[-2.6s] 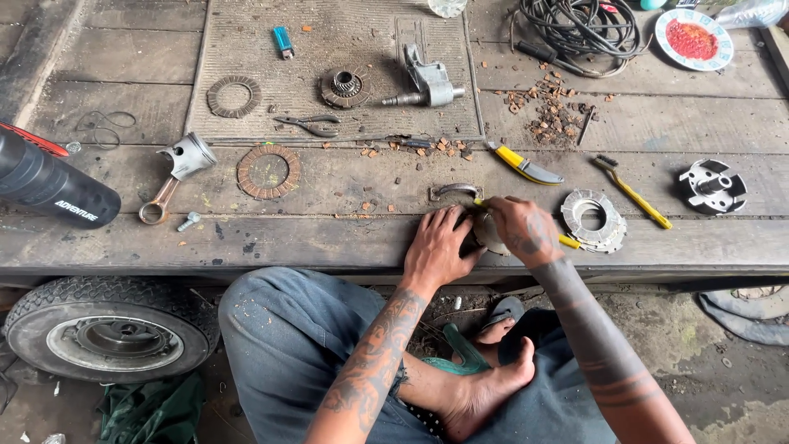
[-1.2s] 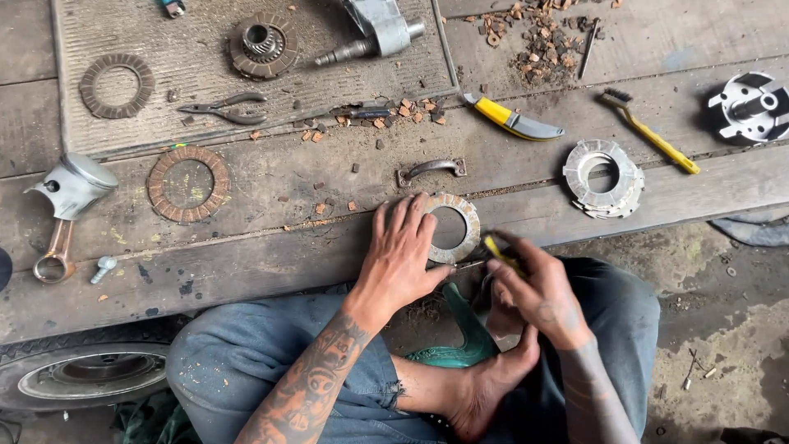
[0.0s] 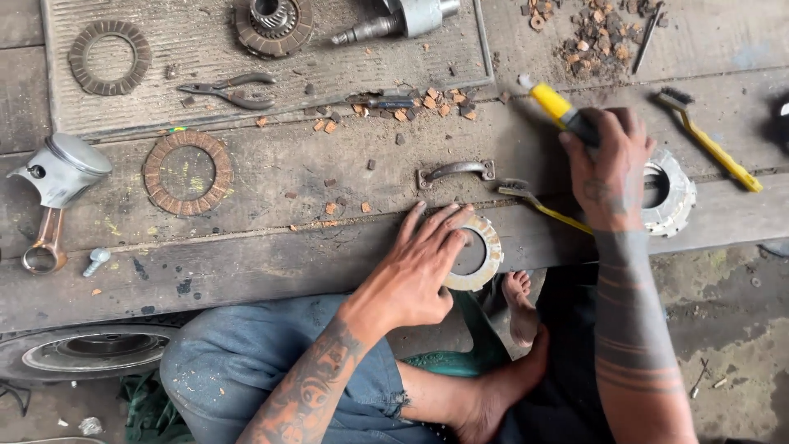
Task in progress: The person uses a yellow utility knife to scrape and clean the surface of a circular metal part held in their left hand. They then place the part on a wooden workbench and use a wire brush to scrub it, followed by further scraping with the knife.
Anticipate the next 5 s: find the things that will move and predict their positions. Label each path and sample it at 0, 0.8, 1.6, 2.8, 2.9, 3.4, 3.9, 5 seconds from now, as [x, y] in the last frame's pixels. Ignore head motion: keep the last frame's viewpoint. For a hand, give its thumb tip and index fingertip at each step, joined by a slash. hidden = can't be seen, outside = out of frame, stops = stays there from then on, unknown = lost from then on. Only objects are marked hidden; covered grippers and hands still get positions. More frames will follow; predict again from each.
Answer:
ring-shaped metal clutch plate with worn lining: [465, 252] [459, 241] [459, 233] stops
yellow utility knife: [568, 113] [546, 278] [510, 281] [507, 281] [507, 271] [505, 278] [509, 270] [510, 268]
left hand: [438, 288]/[465, 246] [471, 284]/[473, 202] [473, 274]/[493, 246] [467, 277]/[497, 244] [471, 271]/[497, 236] stops
right hand: [563, 138]/[580, 116] [548, 292]/[542, 254] [509, 314]/[508, 276] [504, 319]/[505, 274] [504, 303]/[503, 263] [503, 320]/[502, 273] [504, 305]/[503, 261] [508, 302]/[505, 259]

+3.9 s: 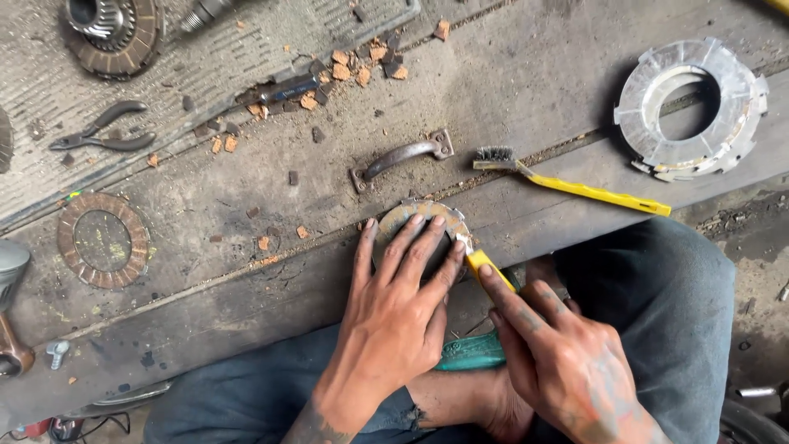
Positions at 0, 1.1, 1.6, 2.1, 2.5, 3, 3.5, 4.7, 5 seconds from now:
yellow utility knife: [496, 279] [495, 278] [494, 278] [494, 271] [492, 277] [491, 274] [486, 261] [477, 256] [476, 257]
left hand: [442, 301]/[464, 245] [440, 299]/[461, 250] [438, 304]/[461, 247] [439, 307]/[462, 239] [438, 304]/[458, 245] [442, 309]/[457, 242] [446, 305]/[452, 231] [450, 304]/[443, 223] [457, 307]/[443, 223]
right hand: [498, 322]/[486, 268] [501, 321]/[486, 269] [499, 319]/[486, 265] [494, 311]/[484, 256] [494, 318]/[480, 262] [496, 315]/[483, 259] [487, 302]/[477, 245] [481, 293]/[471, 237] [476, 297]/[465, 242]

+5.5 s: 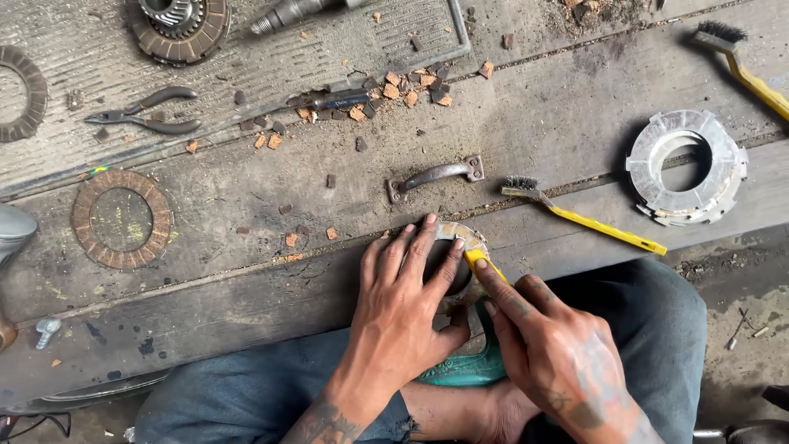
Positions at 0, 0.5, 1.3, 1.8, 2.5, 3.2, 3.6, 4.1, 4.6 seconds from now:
left hand: [467, 316]/[462, 244] [472, 316]/[464, 241] [471, 318]/[471, 245] [465, 321]/[465, 245] [467, 323]/[467, 241] [463, 326]/[448, 251] [467, 333]/[445, 252] [466, 334]/[445, 241] [466, 314]/[451, 244]

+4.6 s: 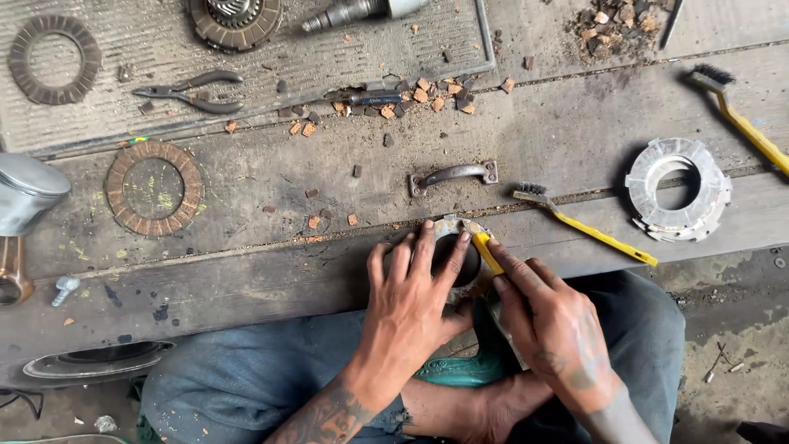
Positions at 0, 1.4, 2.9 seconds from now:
ring-shaped metal clutch plate with worn lining: [454, 257] [453, 273] [454, 269]
yellow utility knife: [494, 259] [497, 270] [482, 295]
left hand: [472, 304]/[465, 235] [440, 310]/[434, 245] [450, 305]/[434, 216]
right hand: [502, 290]/[492, 241] [496, 287]/[493, 253] [472, 305]/[469, 274]

